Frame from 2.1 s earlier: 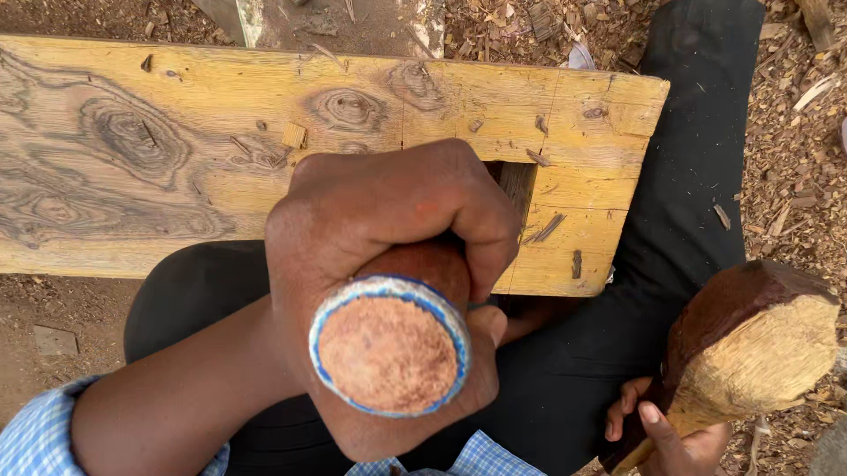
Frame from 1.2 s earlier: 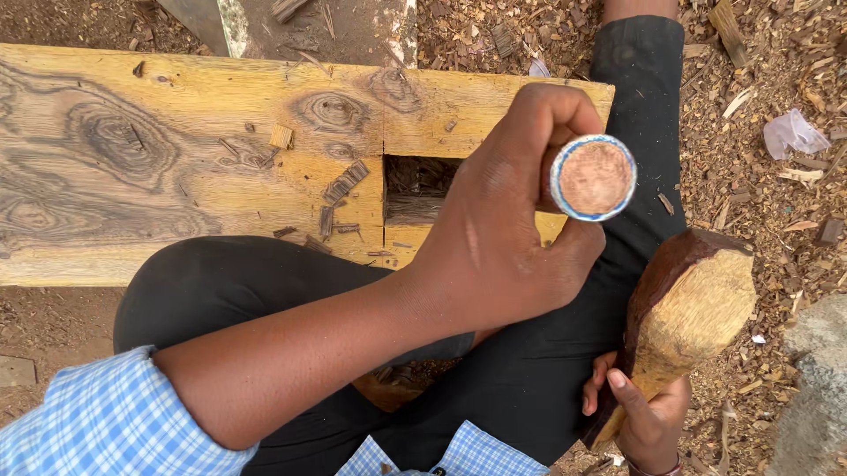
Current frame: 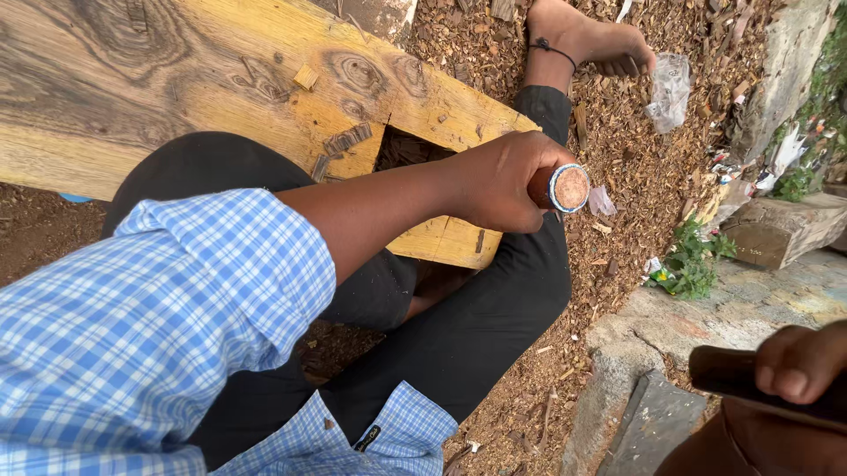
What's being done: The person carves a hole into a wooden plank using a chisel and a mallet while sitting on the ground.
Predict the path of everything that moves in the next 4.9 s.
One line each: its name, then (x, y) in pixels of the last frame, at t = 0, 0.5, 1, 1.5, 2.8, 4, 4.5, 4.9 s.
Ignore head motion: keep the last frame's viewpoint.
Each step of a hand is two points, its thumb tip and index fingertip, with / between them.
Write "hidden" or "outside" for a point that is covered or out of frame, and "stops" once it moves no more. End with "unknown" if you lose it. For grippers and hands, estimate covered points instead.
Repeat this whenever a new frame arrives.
chisel with wooden handle and blue rings: (556, 188) (594, 179) (529, 223) (548, 181) hidden (599, 159) (642, 167) (616, 155)
wooden mallet: (781, 383) (792, 420) (597, 214) (636, 191) (650, 227) (552, 324) (557, 324) outside
left hand: (536, 220)/(557, 208) (578, 213)/(584, 194) (527, 219)/(558, 195) (535, 212)/(552, 198) (571, 213)/(585, 193) (621, 184)/(599, 168) (651, 199)/(647, 179) (627, 188)/(704, 146)
right hand: (781, 365)/(748, 345) (664, 342)/(687, 296) (634, 320)/(657, 239) (658, 300)/(681, 231) (638, 344)/(654, 261) (531, 371)/(562, 336) (534, 366)/(545, 341) outside

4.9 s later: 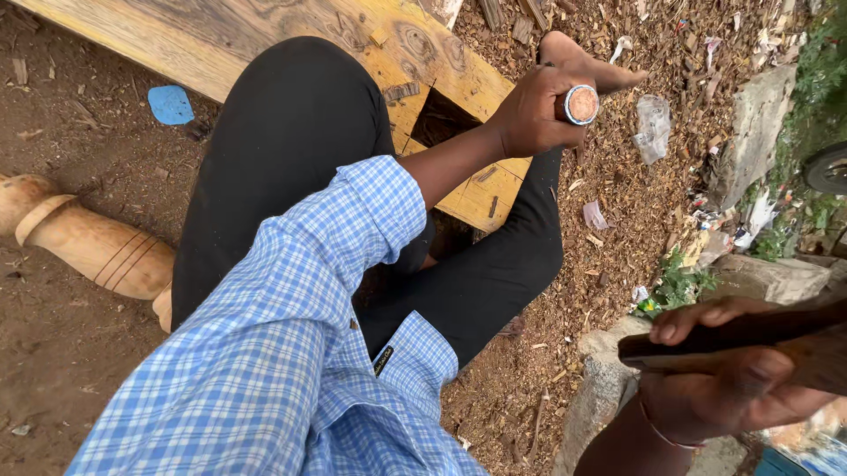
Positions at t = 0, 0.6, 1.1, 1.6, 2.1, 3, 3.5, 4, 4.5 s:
chisel with wooden handle and blue rings: (573, 106) (565, 114) (565, 128) (571, 128) (574, 142) (566, 138) (526, 137) (537, 129) (533, 163)
wooden mallet: (768, 346) (811, 344) (766, 185) (618, 182) (797, 342) (683, 209) (572, 190) (582, 187) (567, 207)
left hand: (584, 134)/(630, 90) (568, 145)/(564, 129) (579, 159)/(578, 134) (583, 162)/(596, 135) (571, 166)/(591, 141) (570, 168)/(584, 139) (538, 168)/(551, 141) (550, 155)/(555, 136) (534, 171)/(535, 159)
right hand: (712, 336)/(733, 308) (836, 316)/(796, 293) (694, 273)/(694, 259) (576, 252)/(593, 243) (719, 313)/(711, 294) (628, 287)/(632, 283) (540, 251)/(548, 251) (545, 257)/(560, 242) (533, 262)/(540, 257)

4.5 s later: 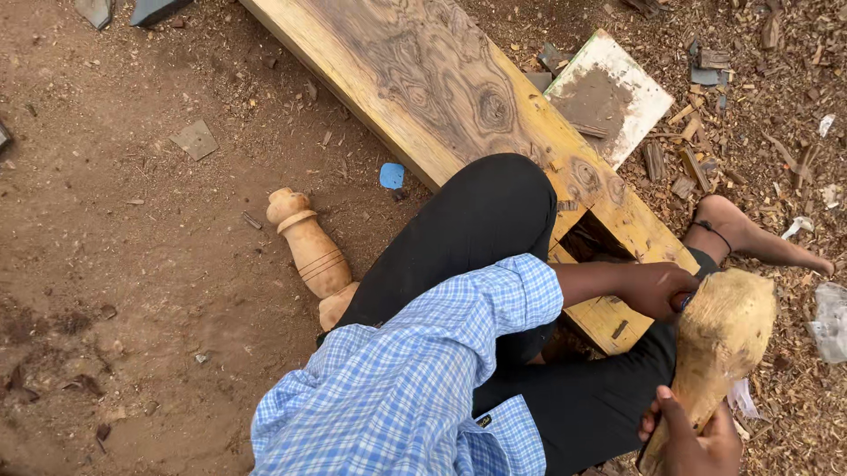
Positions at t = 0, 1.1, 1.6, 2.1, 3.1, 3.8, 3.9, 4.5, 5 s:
chisel with wooden handle and blue rings: (682, 301) hidden hidden (793, 244) (768, 340) (825, 425) (807, 449) (721, 423) (721, 423)
wooden mallet: (715, 350) (727, 314) (725, 299) outside (676, 411) stops
left hand: (680, 310)/(685, 298) (716, 295)/(733, 269) (721, 295)/(732, 273) outside/(839, 271) (675, 278)/(753, 208) (603, 235)/(677, 198) (592, 230)/(664, 194) (594, 213)/(644, 185) (593, 205)/(631, 181)
right hand: (663, 391)/(671, 391) (717, 349)/(747, 325) (704, 351)/(744, 329) outside (725, 332)/(724, 322) (764, 404)/(787, 406) (755, 431)/(773, 434) (591, 310)/(692, 317) (547, 302)/(638, 290)

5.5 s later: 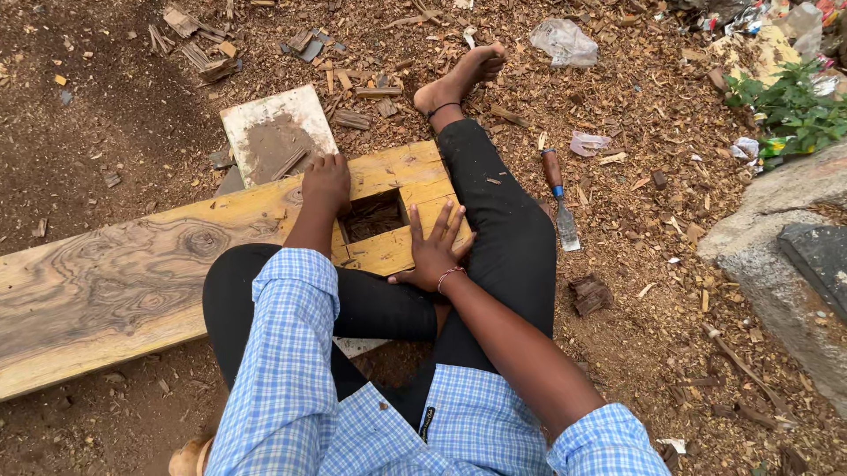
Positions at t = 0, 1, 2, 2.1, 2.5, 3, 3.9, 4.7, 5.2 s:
chisel with wooden handle and blue rings: (559, 193) (555, 171) (385, 183) (382, 181) (370, 165) (370, 169) (372, 171) (438, 161) (450, 157)
left hand: (343, 198)/(337, 160) (297, 187)/(277, 148) (311, 201)/(295, 175) (315, 202)/(300, 180) (318, 200)/(303, 184) (317, 204)/(303, 180) (313, 203)/(305, 180) (395, 186)/(388, 199) (379, 191)/(375, 195)
right hand: (388, 282)/(414, 202) (548, 189)/(573, 184) (392, 148)/(406, 161) (396, 143)/(408, 158) (377, 158)/(389, 173) (360, 156)/(373, 167) (363, 156)/(376, 161) (450, 136)/(459, 150) (443, 141)/(450, 154)

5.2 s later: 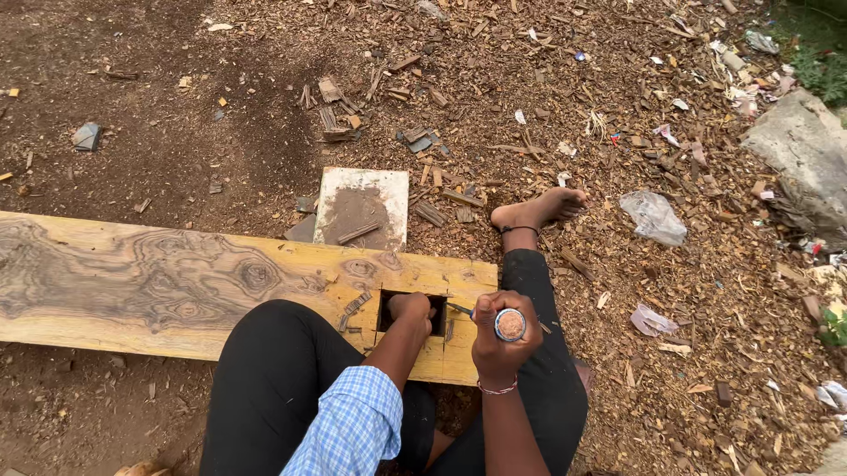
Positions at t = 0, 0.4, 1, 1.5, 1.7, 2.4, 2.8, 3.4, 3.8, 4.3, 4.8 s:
chisel with wooden handle and blue rings: (487, 319) (490, 322) (485, 319) (453, 304) (409, 296) (360, 273) (385, 242) (386, 250) (387, 255) (387, 261) (378, 260)
left hand: (419, 299)/(414, 301) (415, 299)/(410, 302) (416, 297)/(400, 298) (346, 224)/(314, 206) (353, 219)/(319, 195) (355, 218)/(329, 196) (388, 272)/(390, 220) (400, 275)/(406, 248) (405, 282)/(409, 248) (398, 279)/(395, 268) (396, 277)/(394, 267)
right hand: (485, 299)/(489, 310) (483, 299)/(487, 310) (483, 293)/(490, 302) (447, 284)/(458, 285) (424, 269)/(430, 278) (363, 248)/(377, 256) (365, 240)/(380, 235) (333, 230)/(364, 180) (316, 221)/(343, 171) (466, 254)/(492, 228) (561, 410)/(578, 412)

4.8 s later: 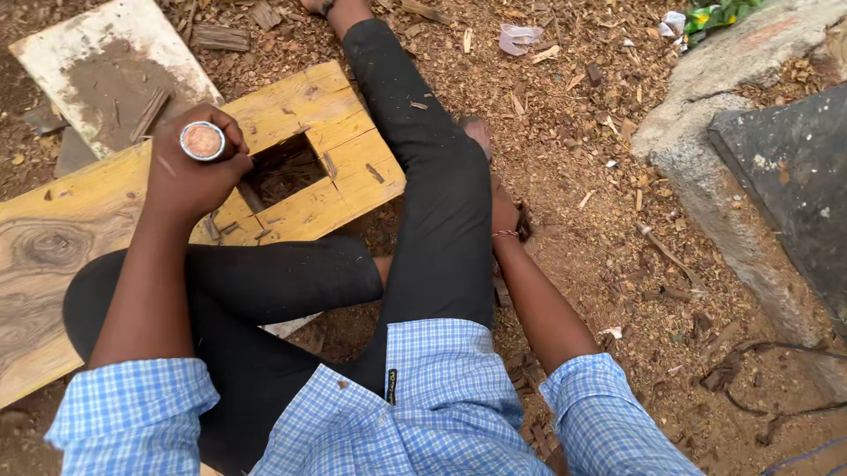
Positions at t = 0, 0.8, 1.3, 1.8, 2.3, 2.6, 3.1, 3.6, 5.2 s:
chisel with wooden handle and blue rings: (208, 148) hidden hidden hidden (304, 198) (221, 103) (251, 130) (292, 134) (249, 133)
wooden mallet: (479, 143) (251, 151) (242, 135) (232, 155) (379, 149) (384, 144) (381, 145) (374, 120) (308, 174)
left hand: (247, 157)/(235, 147) (265, 154)/(251, 140) (272, 154)/(253, 126) (274, 153)/(262, 133) (309, 203)/(316, 192) (275, 106)/(247, 83) (288, 142)/(268, 134) (311, 149)/(294, 137) (287, 151)/(281, 134)
right hand: (481, 192)/(495, 185) (315, 197)/(312, 94) (308, 193)/(260, 85) (303, 192)/(269, 84) (377, 197)/(410, 128) (382, 189)/(417, 127) (379, 188)/(413, 123) (376, 178)/(420, 98) (341, 239)/(345, 177)

